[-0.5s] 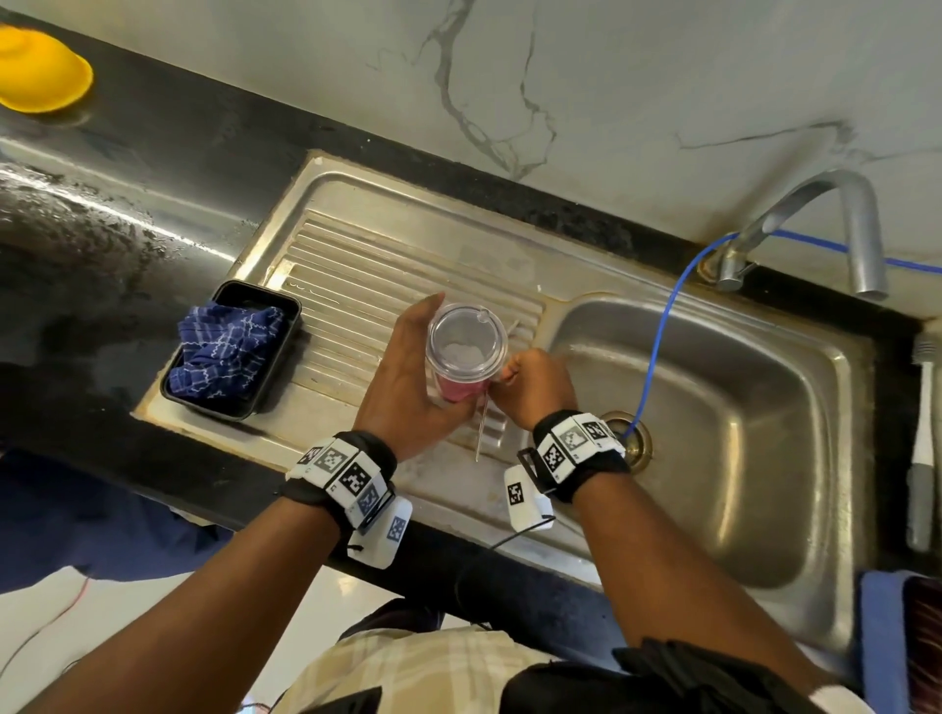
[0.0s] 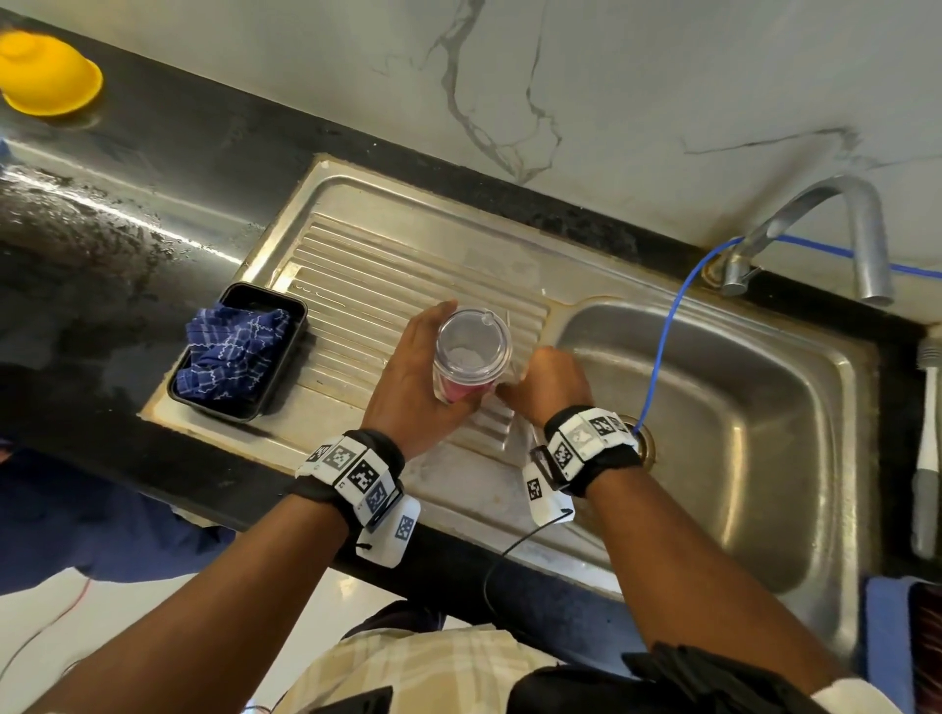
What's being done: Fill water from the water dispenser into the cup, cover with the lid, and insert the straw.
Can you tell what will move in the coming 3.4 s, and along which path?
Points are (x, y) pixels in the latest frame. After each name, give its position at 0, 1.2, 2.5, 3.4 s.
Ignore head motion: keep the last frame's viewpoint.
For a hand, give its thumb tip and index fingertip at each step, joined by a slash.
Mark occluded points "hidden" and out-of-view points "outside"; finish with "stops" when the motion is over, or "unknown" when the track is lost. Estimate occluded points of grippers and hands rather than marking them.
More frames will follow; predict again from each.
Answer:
clear lidded cup with pink base: (471, 355) (463, 354) (470, 351) (566, 190)
bent metal straw: (487, 395) (498, 301) (469, 381) (556, 207)
left hand: (487, 392)/(452, 309) (486, 394)/(454, 314) (482, 399)/(450, 310) (487, 380)/(482, 319)
right hand: (498, 385)/(528, 387) (482, 321)/(481, 316) (457, 379)/(481, 313) (539, 216)/(583, 150)

